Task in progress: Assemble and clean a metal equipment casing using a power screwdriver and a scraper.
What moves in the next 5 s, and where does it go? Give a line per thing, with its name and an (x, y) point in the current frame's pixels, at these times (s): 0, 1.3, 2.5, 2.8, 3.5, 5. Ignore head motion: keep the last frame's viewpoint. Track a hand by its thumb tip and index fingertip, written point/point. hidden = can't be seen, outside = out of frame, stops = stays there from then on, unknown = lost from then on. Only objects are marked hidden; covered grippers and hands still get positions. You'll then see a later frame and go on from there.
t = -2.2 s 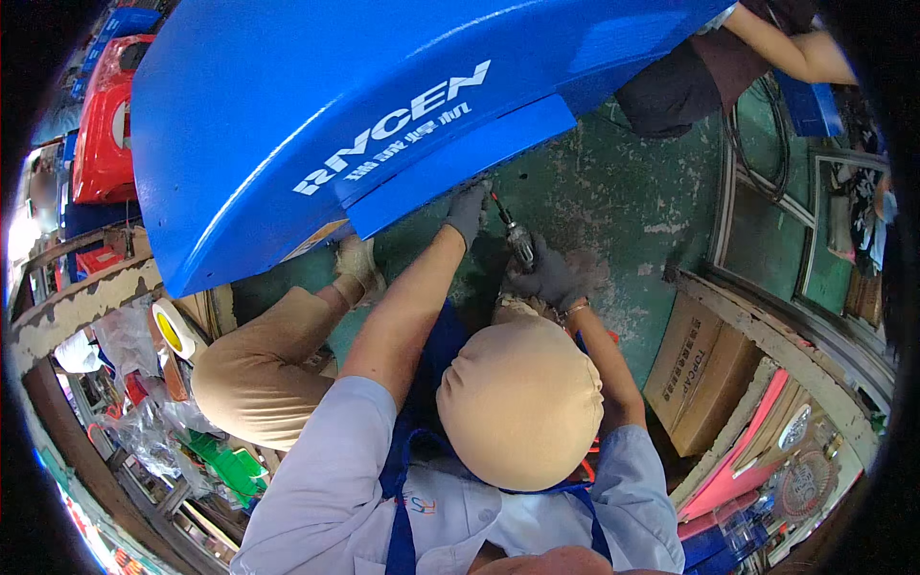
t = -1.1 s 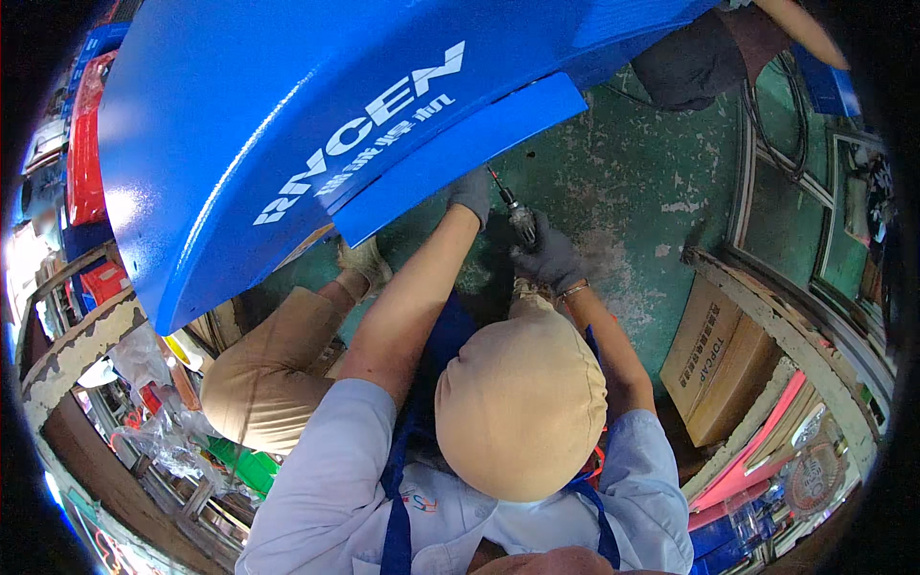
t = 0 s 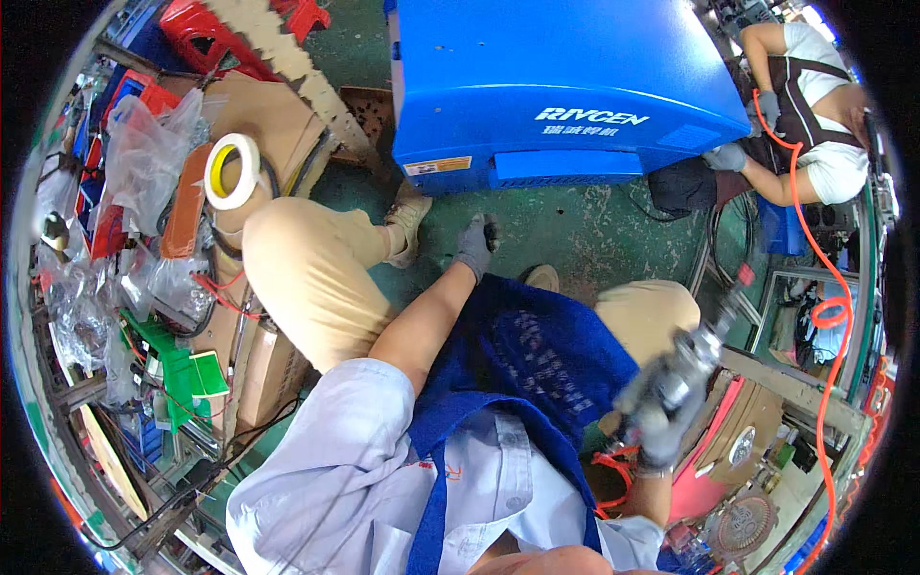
silver pneumatic screwdriver: (687, 362) (453, 267) (445, 254) (437, 246) (442, 224) (429, 221)
left hand: (480, 216)/(491, 214) (443, 210)/(437, 214) (413, 177)/(401, 172) (398, 156)/(382, 156) (433, 112)/(405, 111) (431, 100)/(411, 99)
right hand: (637, 400)/(664, 349) (437, 288)/(459, 268) (427, 266)/(441, 260) (419, 260)/(433, 254) (421, 235)/(443, 225) (409, 235)/(430, 223)

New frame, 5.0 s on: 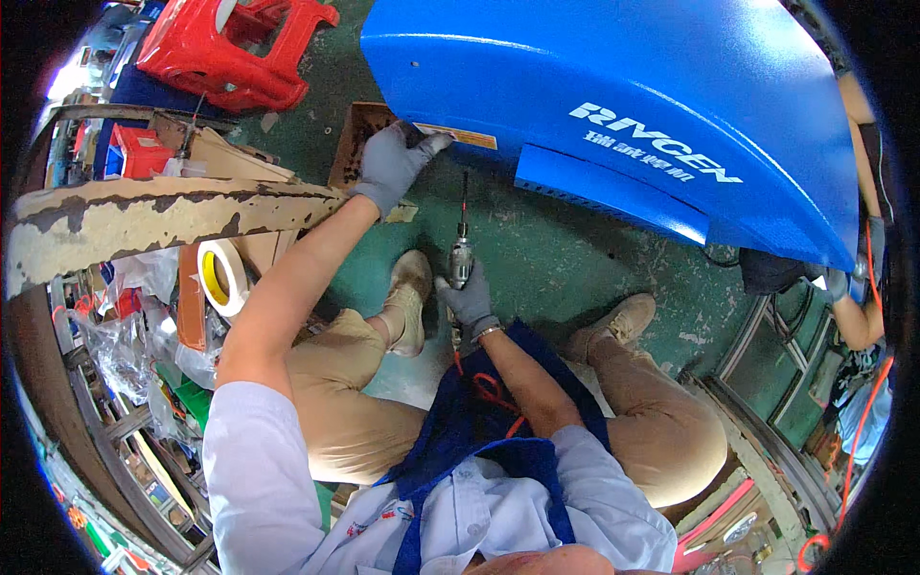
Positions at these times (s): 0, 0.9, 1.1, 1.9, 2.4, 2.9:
silver pneumatic screwdriver: (460, 262) (443, 250) (442, 247) (433, 245) (427, 244) (425, 242)
left hand: (447, 139)/(426, 130) (432, 141)/(430, 129) stops
right hand: (437, 280)/(462, 263) (419, 270)/(446, 246) (417, 269)/(441, 246) (406, 266)/(428, 247) (398, 259)/(428, 244) (399, 259)/(417, 241)

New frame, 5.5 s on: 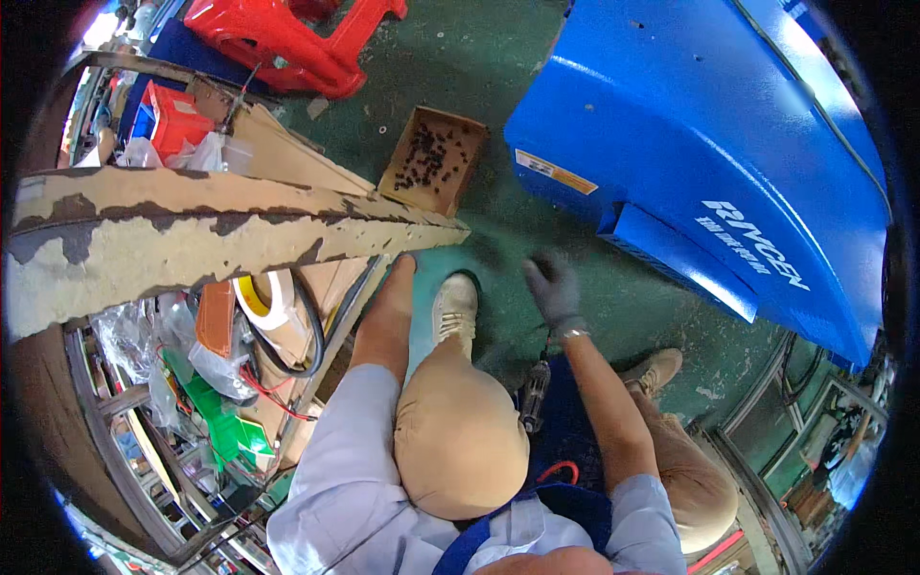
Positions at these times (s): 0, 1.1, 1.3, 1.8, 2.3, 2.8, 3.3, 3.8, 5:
blue vented metal panel: (673, 270) (673, 270) (673, 270) (675, 266) (668, 260) (660, 303) (661, 361) (792, 366) (855, 243)
yellow warning sticker: (555, 172) (555, 172) (555, 172) (562, 173) (548, 170) (546, 199) (563, 270) (715, 112) (719, 10)
left hand: (412, 227)/(408, 219) (489, 275)/(499, 274) (584, 168)/(548, 135) (540, 137)/(508, 121) (515, 139)/(507, 131) (513, 154)/(508, 148) (532, 200)/(521, 208) outside/(587, 11) (686, 7)/outside
right hand: (526, 267)/(531, 258) (783, 326)/(789, 317) (793, 310)/(804, 297) (786, 304)/(792, 300) (780, 304)/(789, 301) (785, 318)/(784, 318) (794, 369)/(788, 374) unknown

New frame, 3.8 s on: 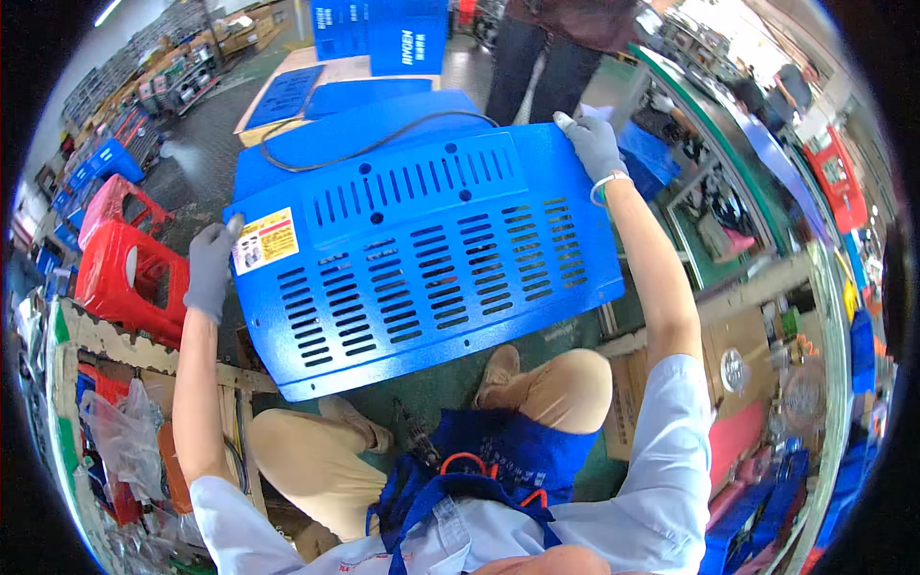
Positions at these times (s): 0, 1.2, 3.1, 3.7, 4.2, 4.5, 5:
blue vented metal panel: (428, 256) (394, 182) stops
yellow warning sticker: (264, 240) (275, 186) (289, 166) (303, 205) stops
left hand: (245, 215)/(245, 233) (282, 186)/(273, 177) (292, 161)/(280, 144) (294, 200)/(285, 184) stops
right hand: (561, 123)/(576, 135) (434, 223)/(446, 186) (689, 381)/(691, 368) (341, 194)/(348, 192) (340, 203)/(346, 188) (336, 205)/(344, 189) (330, 205)/(342, 199)

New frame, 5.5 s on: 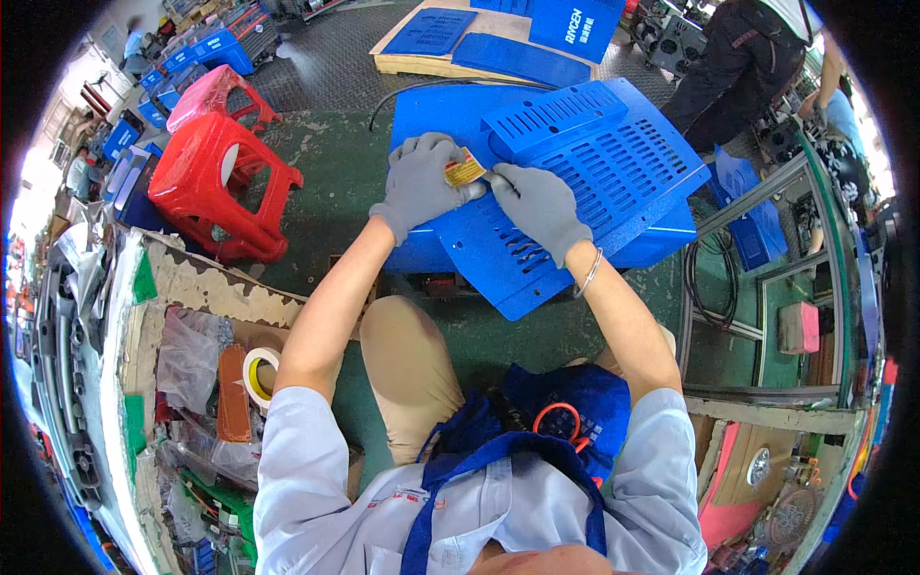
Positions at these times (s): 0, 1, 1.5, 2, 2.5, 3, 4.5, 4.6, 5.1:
yellow warning sticker: (464, 170) (443, 168) (426, 165) (427, 168) (425, 168) (424, 167) (424, 164) stops
small metal scraper blade: (490, 177) (498, 173) (496, 170) (458, 198) (453, 198) (453, 198) (450, 191) stops
left hand: (474, 184)/(458, 157) (449, 156)/(434, 165) (423, 154)/(409, 171) (411, 156)/(402, 177) (412, 157)/(403, 178) (410, 153)/(403, 176) (413, 150)/(406, 155) stops
right hand: (496, 178)/(500, 173) (509, 178)/(507, 171) (507, 178)/(505, 172) (469, 203)/(463, 196) (470, 200)/(463, 195) (468, 197)/(456, 193) (461, 190)/(460, 188) (463, 190)/(462, 188) (450, 191)/(452, 180)

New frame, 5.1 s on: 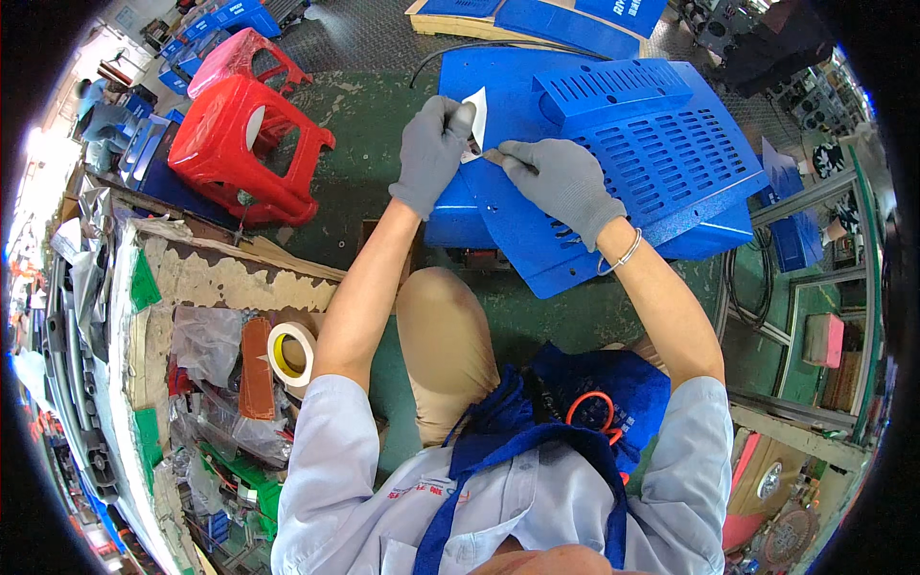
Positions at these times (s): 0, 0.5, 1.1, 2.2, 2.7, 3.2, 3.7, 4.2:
yellow warning sticker: (473, 124) (477, 131) (471, 116) (439, 118) (404, 132) (415, 76) (425, 75) (429, 73)
small metal scraper blade: (496, 157) (493, 157) (494, 158) (483, 155) (483, 156) (476, 126) stops
left hand: (464, 109)/(453, 120) (415, 94)/(445, 104) (484, 124)/(461, 138) (443, 112)/(447, 130) (387, 114)/(402, 125) (415, 73)/(425, 81) (433, 75)/(437, 94) (437, 77)/(438, 94)
right hand: (504, 163)/(504, 150) (506, 159)/(507, 160) (501, 166)/(503, 158) (494, 166)/(496, 155) (491, 165)/(491, 152) (482, 129)/(487, 126) stops

